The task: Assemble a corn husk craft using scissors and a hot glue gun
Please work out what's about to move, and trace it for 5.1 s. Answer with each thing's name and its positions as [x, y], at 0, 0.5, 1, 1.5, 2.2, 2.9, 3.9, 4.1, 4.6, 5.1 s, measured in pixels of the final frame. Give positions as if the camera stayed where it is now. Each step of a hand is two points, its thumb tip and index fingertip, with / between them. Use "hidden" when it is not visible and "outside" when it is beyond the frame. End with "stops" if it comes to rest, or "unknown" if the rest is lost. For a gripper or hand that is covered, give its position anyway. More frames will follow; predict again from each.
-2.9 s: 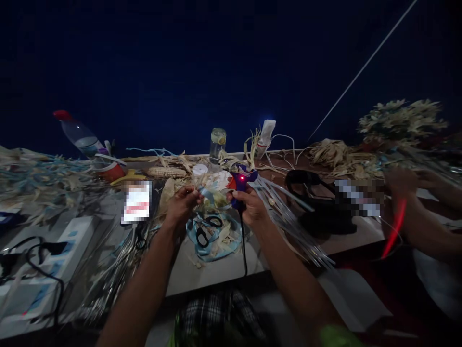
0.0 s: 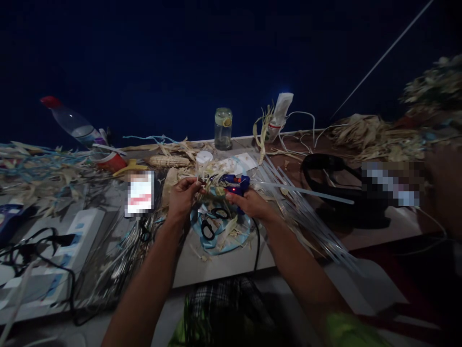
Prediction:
blue hot glue gun: [236, 183] [236, 183] [237, 182] [244, 179] [252, 168] [233, 166] [228, 170] stops
thin corn husk craft stem: [201, 184] [202, 184] [203, 184] [203, 184] [205, 187] [205, 188] [206, 187] [210, 188] [212, 191] [215, 190]
left hand: [202, 183]/[198, 181] [202, 182]/[200, 182] [203, 183]/[201, 182] [202, 183]/[199, 181] [206, 189]/[201, 186] [205, 188]/[201, 188] [207, 186]/[206, 189] [210, 188]/[207, 190] [214, 192]/[208, 192] [217, 194]/[211, 193]
right hand: [228, 196]/[227, 200] [228, 194]/[229, 201] [228, 193]/[230, 199] [236, 186]/[230, 186] [259, 155]/[242, 171] [231, 155]/[231, 174] [228, 159]/[236, 171] [233, 161]/[230, 166] [215, 191]/[212, 184] [223, 183]/[221, 181]

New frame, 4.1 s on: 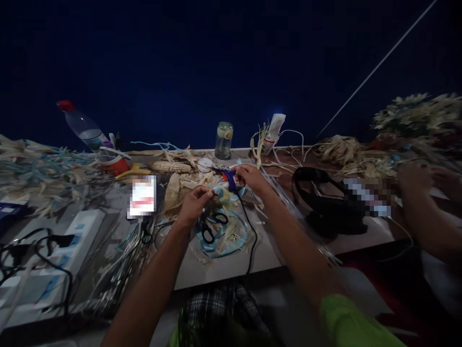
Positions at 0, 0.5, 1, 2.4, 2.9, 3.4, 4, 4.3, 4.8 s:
black-handled scissors: [211, 226] [211, 226] [211, 226] [211, 226] [211, 226] [208, 227] [213, 220] [227, 211] [243, 199]
thin corn husk craft stem: [214, 193] [215, 195] [217, 194] [213, 193] [209, 191] [207, 189] [207, 188] stops
short light blue strip: hidden hidden hidden [221, 188] [252, 180] [272, 185] stops
left hand: [214, 192]/[210, 194] [217, 196]/[211, 196] [219, 199]/[213, 198] [212, 191]/[211, 191] [210, 189]/[206, 189] [206, 187]/[205, 187] [205, 186]/[204, 186] stops
right hand: [234, 169]/[230, 174] [218, 195]/[215, 189] [226, 188]/[223, 187] [219, 198]/[215, 186] [254, 183]/[256, 173] [209, 229]/[213, 217] [224, 228]/[220, 222] [231, 221]/[225, 205] [240, 208]/[235, 198]

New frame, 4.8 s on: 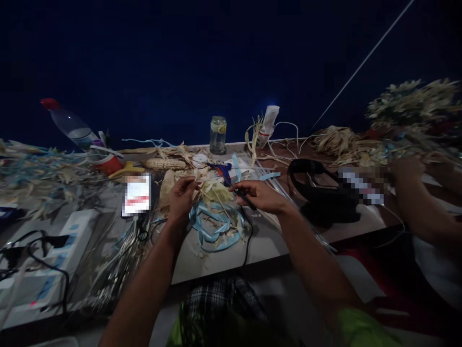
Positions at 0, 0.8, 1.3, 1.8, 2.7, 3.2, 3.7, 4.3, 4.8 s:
black-handled scissors: [237, 193] [240, 201] [239, 201] [240, 201] [240, 201] [241, 200] [233, 188] [221, 191] [218, 183]
right hand: [234, 202]/[229, 192] [237, 211]/[233, 203] [236, 211]/[234, 207] [238, 211]/[236, 205] [237, 207]/[235, 205] [238, 203]/[236, 202] [234, 197]/[233, 186] [220, 196]/[224, 197] [222, 191]/[225, 193]

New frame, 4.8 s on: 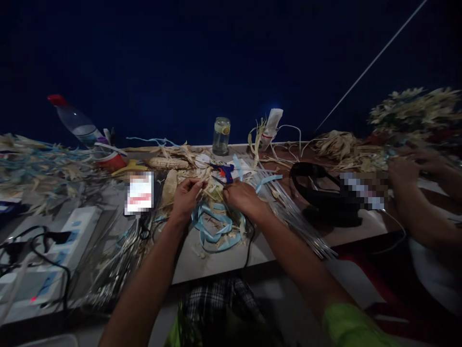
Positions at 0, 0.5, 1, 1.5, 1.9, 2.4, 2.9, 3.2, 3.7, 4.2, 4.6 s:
thin corn husk craft stem: [205, 181] [210, 184] [209, 187] [210, 188] [211, 187] [214, 185] [216, 187] [218, 188] [221, 193] [207, 185] [213, 184]
left hand: [203, 182]/[201, 183] [209, 187]/[202, 187] [213, 190]/[203, 190] [215, 190]/[206, 190] [215, 192]/[210, 188] [210, 187]/[209, 188] [213, 190]/[212, 190] [213, 191]/[214, 191] [219, 197]/[220, 196] [205, 186]/[205, 184] [210, 189]/[207, 187]
right hand: [225, 192]/[227, 194] [213, 187]/[211, 182] [207, 191]/[208, 187] [210, 191]/[212, 189] [211, 189]/[215, 187] [218, 187]/[216, 181] [227, 184]/[222, 181] [229, 180]/[225, 183] [221, 181]/[221, 186] [233, 169]/[222, 183] [218, 180]/[220, 186]

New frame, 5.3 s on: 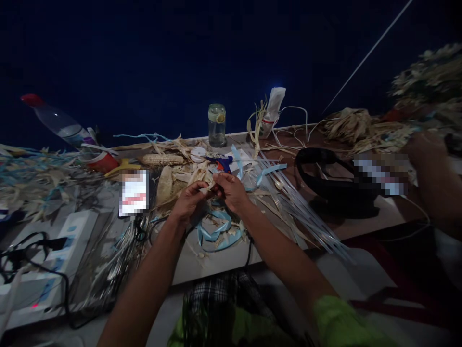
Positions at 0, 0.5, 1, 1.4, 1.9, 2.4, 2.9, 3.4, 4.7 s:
thin corn husk craft stem: [209, 188] [214, 190] [211, 188] [190, 177] [196, 176] [200, 181] [204, 183] [206, 180] [211, 185]
left hand: [209, 193]/[207, 188] [212, 194]/[213, 191] [210, 190]/[208, 188] [189, 178]/[186, 179] [195, 180]/[191, 181] [202, 185]/[201, 183] [204, 185]/[201, 184] [203, 184]/[201, 181] [210, 189]/[204, 187]
right hand: [213, 174]/[217, 184] [215, 175]/[219, 186] [225, 166]/[223, 179] [227, 170]/[226, 168] [209, 190]/[212, 192] [217, 183]/[212, 179] [222, 173]/[222, 157] [213, 177]/[213, 178] [219, 175]/[218, 183]

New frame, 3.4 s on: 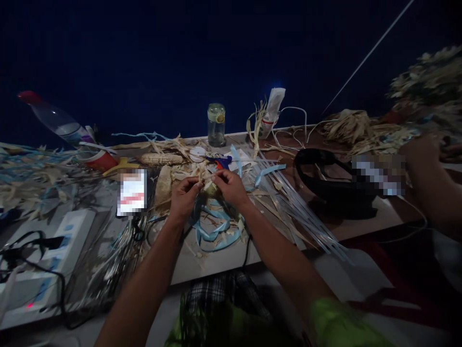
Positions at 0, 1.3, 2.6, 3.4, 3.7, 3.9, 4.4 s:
thin corn husk craft stem: [205, 179] [209, 185] [186, 178] [182, 178] [177, 176] stops
long dried corn husk: hidden [198, 175] [198, 175] [198, 176] [201, 183] [196, 190] [196, 190]
left hand: [202, 183]/[200, 181] [209, 188]/[203, 186] [186, 176]/[180, 176] [179, 175]/[180, 176] [174, 174]/[172, 176] [175, 173]/[173, 175] [179, 175]/[179, 177]
right hand: [212, 177]/[211, 178] [218, 174]/[217, 183] [224, 172]/[220, 166] [201, 198]/[193, 198] [210, 184]/[205, 180] [217, 177]/[210, 172] [225, 167]/[222, 167]

